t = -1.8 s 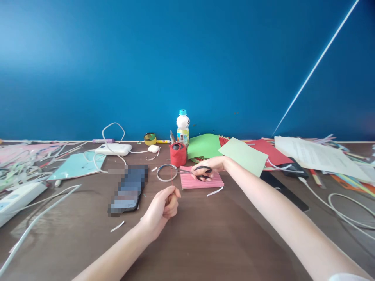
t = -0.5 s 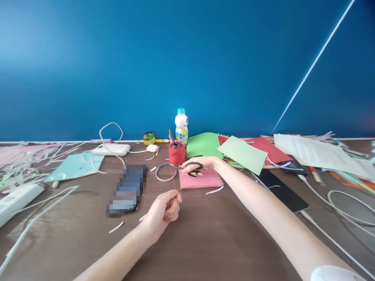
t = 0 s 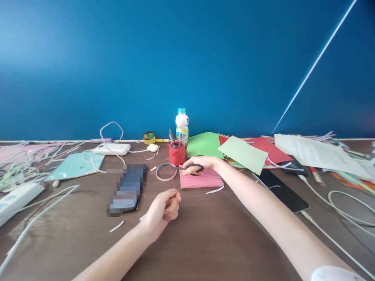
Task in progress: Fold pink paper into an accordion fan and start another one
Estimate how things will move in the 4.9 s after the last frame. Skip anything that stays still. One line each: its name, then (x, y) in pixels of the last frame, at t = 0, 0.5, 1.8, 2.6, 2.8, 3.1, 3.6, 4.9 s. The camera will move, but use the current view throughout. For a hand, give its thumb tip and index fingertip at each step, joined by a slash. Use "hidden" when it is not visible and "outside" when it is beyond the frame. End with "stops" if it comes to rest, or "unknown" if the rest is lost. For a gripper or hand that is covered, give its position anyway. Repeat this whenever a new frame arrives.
pink accordion-folded paper: (201, 180) (201, 180) (201, 180) (205, 178) (209, 177) (219, 161) (210, 149) (201, 153)
black-handled scissors: (190, 168) (196, 167) (277, 185) stops
left hand: (176, 191)/(177, 202) (174, 187)/(176, 199) (183, 161)/(187, 163) (174, 148)/(178, 147) (172, 148)/(177, 148) (174, 151)/(177, 150) (202, 153)/(204, 154) (198, 152)/(198, 156)
right hand: (182, 175)/(191, 174) (185, 173)/(190, 175) (216, 167)/(210, 168) (201, 186)/(198, 175) (209, 174)/(208, 176) (218, 161)/(211, 156) unknown

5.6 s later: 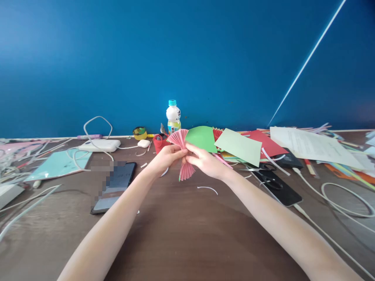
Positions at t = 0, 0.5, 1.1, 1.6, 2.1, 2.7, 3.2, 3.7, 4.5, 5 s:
pink accordion-folded paper: (185, 154) (180, 146) (208, 132) (188, 150) (189, 149) (188, 159) (182, 172) (191, 147) (181, 174) (191, 150)
left hand: (190, 150)/(186, 159) (188, 146)/(185, 156) (176, 147)/(175, 148) (182, 149)/(181, 143) (179, 150)/(181, 143) (178, 155)/(183, 156) (178, 161)/(178, 164) (183, 158)/(182, 163) (184, 165)/(182, 169) (188, 156)/(186, 161)
right hand: (186, 156)/(178, 140) (189, 164)/(178, 146) (204, 138)/(201, 133) (187, 157)/(178, 147) (188, 156)/(179, 151) (192, 165)/(188, 168) (192, 172)/(183, 178) (192, 151)/(189, 156) (189, 176)/(189, 183) (191, 153)/(189, 160)

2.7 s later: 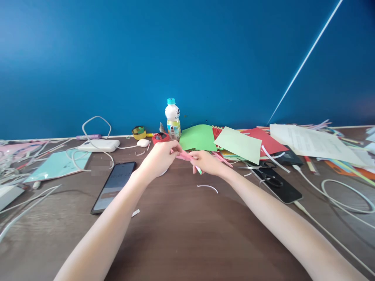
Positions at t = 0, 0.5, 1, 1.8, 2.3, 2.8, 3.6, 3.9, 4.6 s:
pink accordion-folded paper: (187, 158) (182, 170) (190, 146) (181, 172) (190, 149) (194, 165) (189, 169) (190, 172) (185, 179)
left hand: (177, 153)/(183, 155) (177, 159)/(178, 162) (182, 157)/(181, 162) (184, 164)/(182, 168) (187, 154)/(186, 160) (188, 160)/(187, 165) (188, 163)/(185, 168) (188, 167)/(187, 170) (187, 173)/(182, 174)
right hand: (191, 163)/(188, 167) (191, 171)/(182, 177) (191, 150)/(189, 155) (189, 174)/(188, 181) (191, 151)/(188, 159) (190, 167)/(193, 172) (191, 162)/(187, 167) (190, 164)/(187, 162) (186, 178)/(185, 170)

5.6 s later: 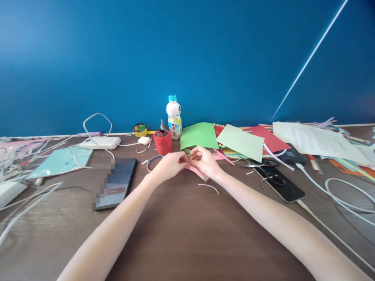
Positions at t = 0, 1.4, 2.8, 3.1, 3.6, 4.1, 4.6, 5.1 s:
pink accordion-folded paper: (193, 169) (200, 176) stops
left hand: (187, 164)/(186, 166) (193, 168)/(193, 170) (196, 170)/(195, 169) (196, 169)/(194, 170) (194, 168)/(194, 171) stops
right hand: (190, 163)/(191, 157) (200, 165)/(196, 168) (195, 165)/(193, 170) (195, 165)/(194, 168) (198, 164)/(199, 166) (197, 168)/(198, 169) stops

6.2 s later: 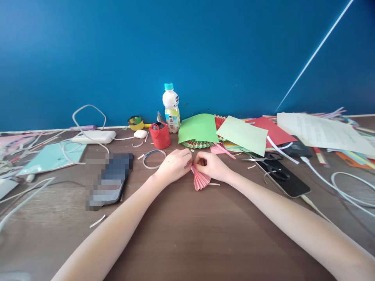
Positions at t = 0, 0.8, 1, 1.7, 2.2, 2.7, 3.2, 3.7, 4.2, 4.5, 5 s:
right hand: (197, 166)/(197, 168) (194, 164)/(189, 163) (194, 164)/(190, 163) (198, 163)/(198, 165) (203, 163)/(200, 165) (203, 162)/(200, 164) (200, 162)/(199, 165) (199, 162)/(199, 163) (198, 158)/(197, 159) (195, 159)/(197, 161) (199, 159)/(197, 159)

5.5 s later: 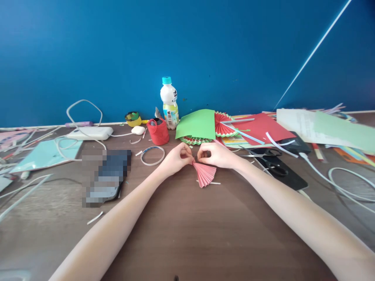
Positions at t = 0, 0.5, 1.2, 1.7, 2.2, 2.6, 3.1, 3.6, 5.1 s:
right hand: (200, 160)/(199, 161) (198, 158)/(198, 163) (195, 157)/(193, 160) (194, 158)/(194, 160) (195, 154)/(194, 155) (194, 159)/(195, 158) stops

